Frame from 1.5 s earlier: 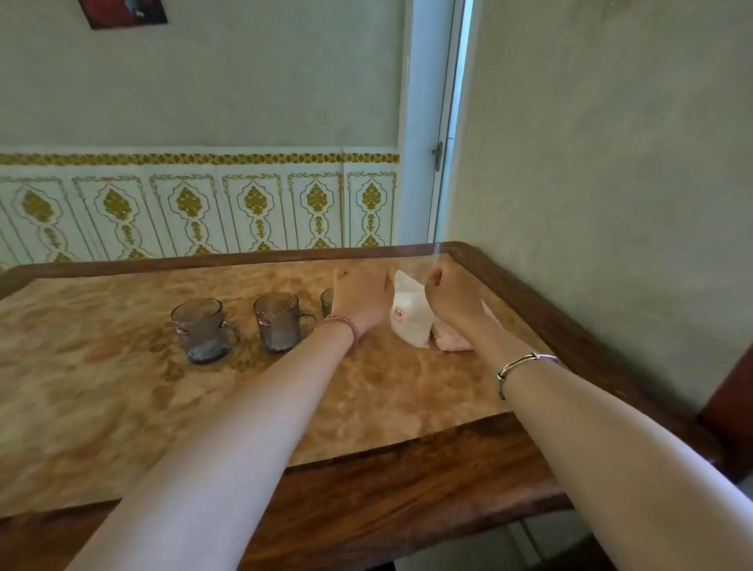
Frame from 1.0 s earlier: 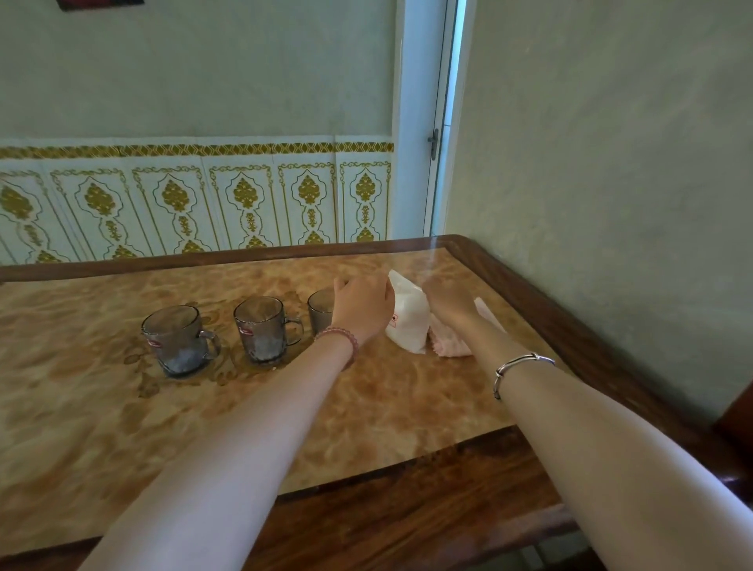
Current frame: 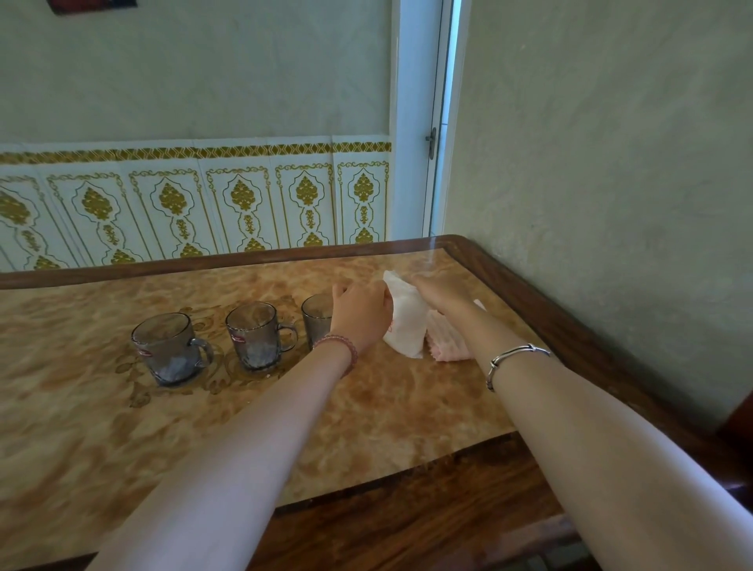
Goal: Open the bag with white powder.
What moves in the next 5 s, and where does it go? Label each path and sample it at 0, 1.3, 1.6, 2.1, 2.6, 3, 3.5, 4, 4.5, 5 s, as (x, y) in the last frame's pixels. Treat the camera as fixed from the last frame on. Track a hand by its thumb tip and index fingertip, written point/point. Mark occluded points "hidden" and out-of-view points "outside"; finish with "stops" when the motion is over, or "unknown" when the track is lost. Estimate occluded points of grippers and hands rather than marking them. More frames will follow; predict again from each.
plastic bag of white powder: (406, 316) (392, 351) (370, 377) (332, 420) (335, 414) (334, 417) (333, 420) (334, 414) (333, 412) (334, 404)
left hand: (376, 289)/(380, 304) (372, 308)/(379, 303) (351, 312)/(354, 331) (323, 337)/(318, 367) (324, 367)/(327, 370) (323, 377)/(322, 379) (327, 385)/(318, 384) (326, 373)/(327, 370) (328, 363)/(321, 365) (322, 362)/(320, 360)
right hand: (415, 275)/(415, 286) (396, 302)/(394, 314) (367, 314)/(373, 330) (321, 364)/(333, 366) (334, 348)/(334, 352) (305, 358)/(331, 357) (310, 365)/(328, 363) (316, 356)/(330, 356) (325, 347)/(327, 351) (325, 341)/(331, 346)

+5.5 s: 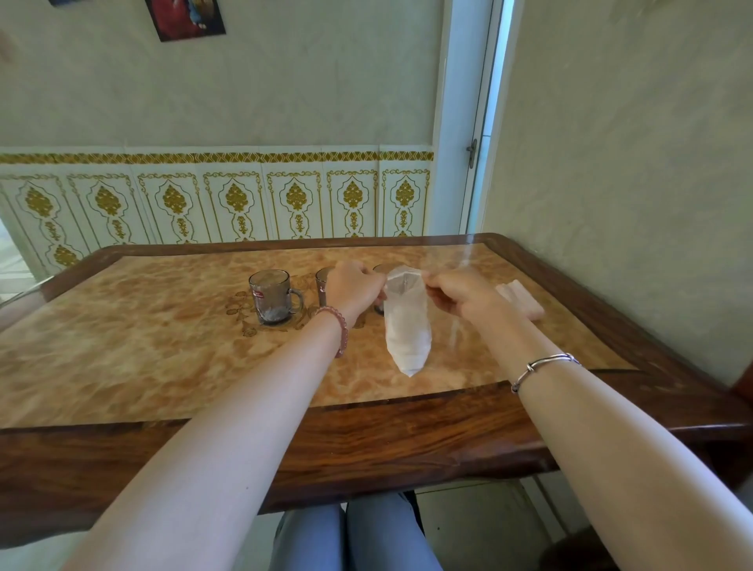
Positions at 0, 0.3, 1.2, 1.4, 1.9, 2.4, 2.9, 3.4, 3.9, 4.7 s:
plastic bag of white powder: (407, 321) (402, 315) (407, 308) (425, 302) (451, 292) stops
smoky glass mug: (385, 272) (385, 272) (385, 272) (385, 272) (385, 272) (385, 272) (390, 279) (388, 290) (363, 318) (366, 307)
left hand: (377, 284)/(381, 293) (370, 272)/(372, 280) (387, 321)/(392, 321) (409, 322)/(413, 313) (437, 313)/(440, 304) (397, 307)/(403, 303) (389, 298)/(378, 279) (381, 310)/(373, 289) (349, 334)/(346, 309) (395, 282)/(392, 270)
right hand: (421, 280)/(422, 281) (433, 274)/(434, 277) (400, 339)/(417, 320) (423, 329)/(435, 313) (450, 314)/(472, 303) (425, 313)/(429, 306) (399, 308)/(398, 298) (401, 315)/(398, 300) (384, 337)/(381, 318) (453, 305)/(429, 302)

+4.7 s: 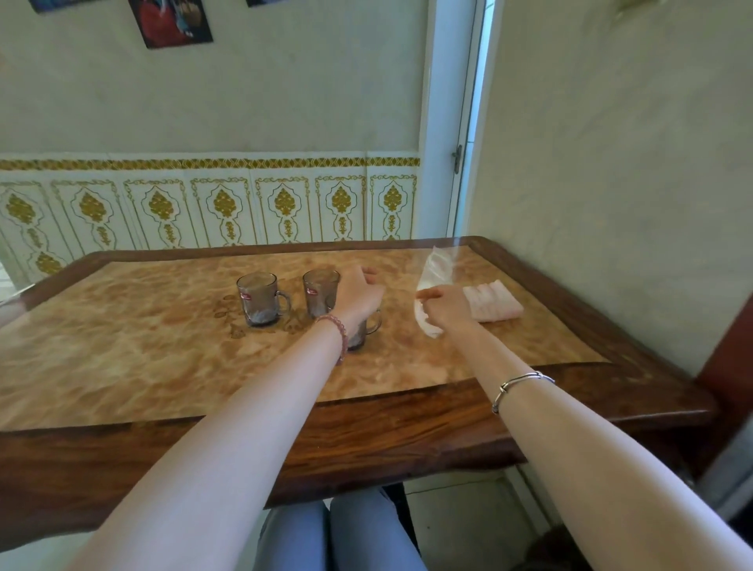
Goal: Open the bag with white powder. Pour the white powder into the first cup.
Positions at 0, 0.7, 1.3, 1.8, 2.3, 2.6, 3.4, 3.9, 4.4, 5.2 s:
plastic bag of white powder: (434, 291) (433, 299) (432, 306) (430, 304) (420, 286) (403, 273) (381, 272) (372, 269) (372, 268) (375, 264)
left hand: (378, 282)/(376, 271) (431, 256)/(420, 271) (453, 270)/(431, 276) (422, 276)/(420, 274) (413, 252)/(414, 262) (390, 242)/(389, 255) (346, 272)/(343, 273) (338, 272)/(337, 278) stops
right hand: (435, 304)/(412, 302) (449, 282)/(454, 271) (439, 285)/(446, 283) (433, 285)/(443, 286) (441, 281)/(430, 291) (420, 276)/(401, 290) (383, 278)/(391, 269) (370, 267)/(369, 254) (371, 266)/(371, 250) (373, 260)/(374, 245)

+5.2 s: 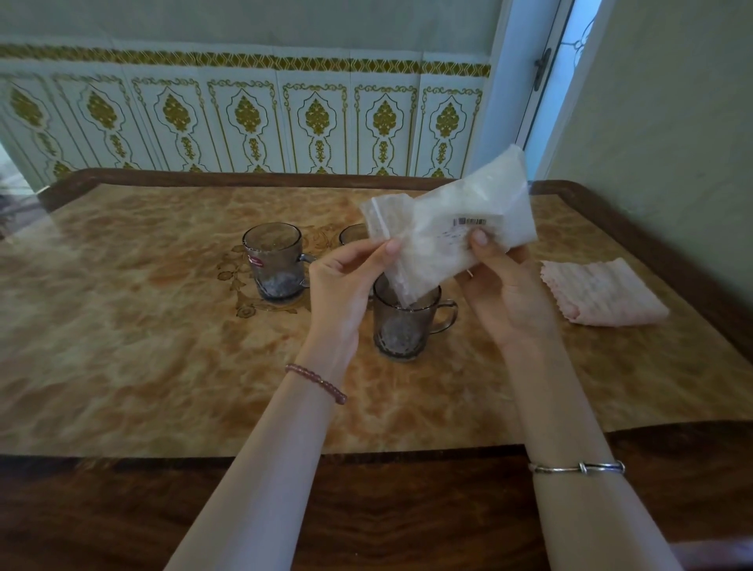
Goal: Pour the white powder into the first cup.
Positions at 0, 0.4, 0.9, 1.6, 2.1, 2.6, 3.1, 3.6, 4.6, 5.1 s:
left hand: (396, 245)/(394, 242) (396, 247)/(395, 244) (408, 254)/(409, 256) (407, 255)/(406, 254) (396, 248)/(396, 248) (393, 248)/(391, 244) (390, 246)/(385, 241) (402, 254)/(399, 248) (396, 248)/(394, 245) (410, 257)/(407, 253)
right hand: (472, 233)/(466, 199) (469, 233)/(468, 196) (456, 232)/(456, 197) (463, 232)/(464, 193) (471, 231)/(467, 194) (473, 228)/(470, 193) (470, 230)/(468, 194) (470, 228)/(463, 198) (477, 227)/(472, 191) (467, 228)/(465, 191)

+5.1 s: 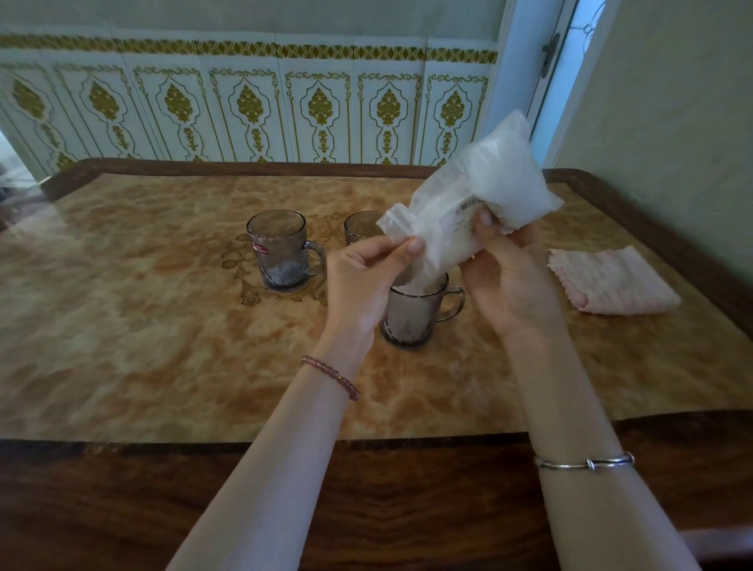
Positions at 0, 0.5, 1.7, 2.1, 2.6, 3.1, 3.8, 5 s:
left hand: (417, 243)/(414, 239) (411, 241)/(406, 238) (401, 233)/(397, 233) (401, 240)/(393, 227) (409, 244)/(403, 228) (404, 244)/(398, 228) (408, 245)/(402, 229) (412, 246)/(405, 234)
right hand: (476, 211)/(473, 175) (476, 213)/(473, 175) (482, 209)/(474, 181) (485, 209)/(480, 180) (480, 209)/(478, 181) (487, 200)/(472, 178) (498, 187)/(478, 174) (455, 241)/(458, 196)

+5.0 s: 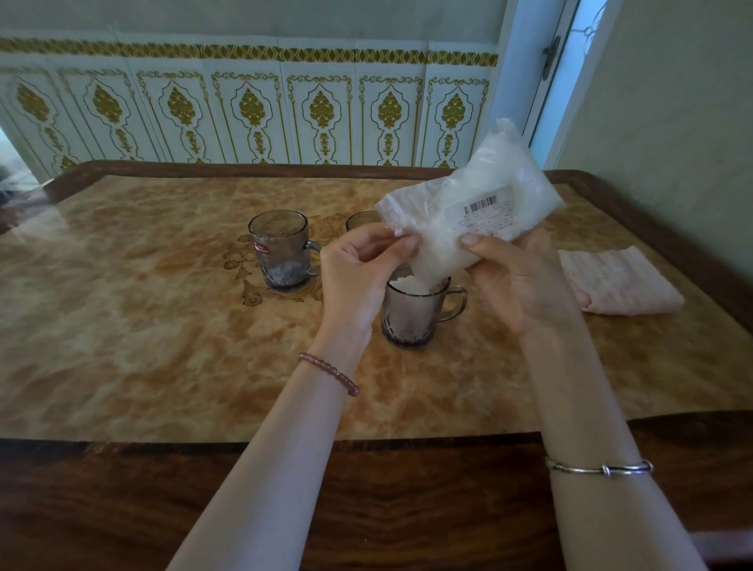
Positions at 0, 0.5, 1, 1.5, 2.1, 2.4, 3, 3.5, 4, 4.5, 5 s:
plastic bag of white powder: (473, 206) (481, 205) (478, 203) (477, 197) (479, 197) (476, 194) (481, 198) (484, 196) (502, 203) (518, 226) (532, 246)
left hand: (414, 245)/(408, 233) (420, 240)/(411, 227) (414, 240)/(408, 230) (408, 233)/(402, 223) (414, 239)/(407, 227) (409, 236)/(403, 225) (413, 239)/(409, 228) (410, 236)/(403, 226) (435, 216)/(428, 205) (481, 208)/(483, 191) (531, 212)/(537, 199)
right hand: (458, 240)/(461, 196) (465, 231)/(473, 188) (464, 228)/(474, 186) (462, 219)/(472, 185) (462, 217)/(472, 179) (459, 218)/(469, 182) (459, 219)/(472, 179) (463, 216)/(478, 179) (491, 214)/(494, 185) (512, 236)/(499, 225) (534, 267)/(487, 314)

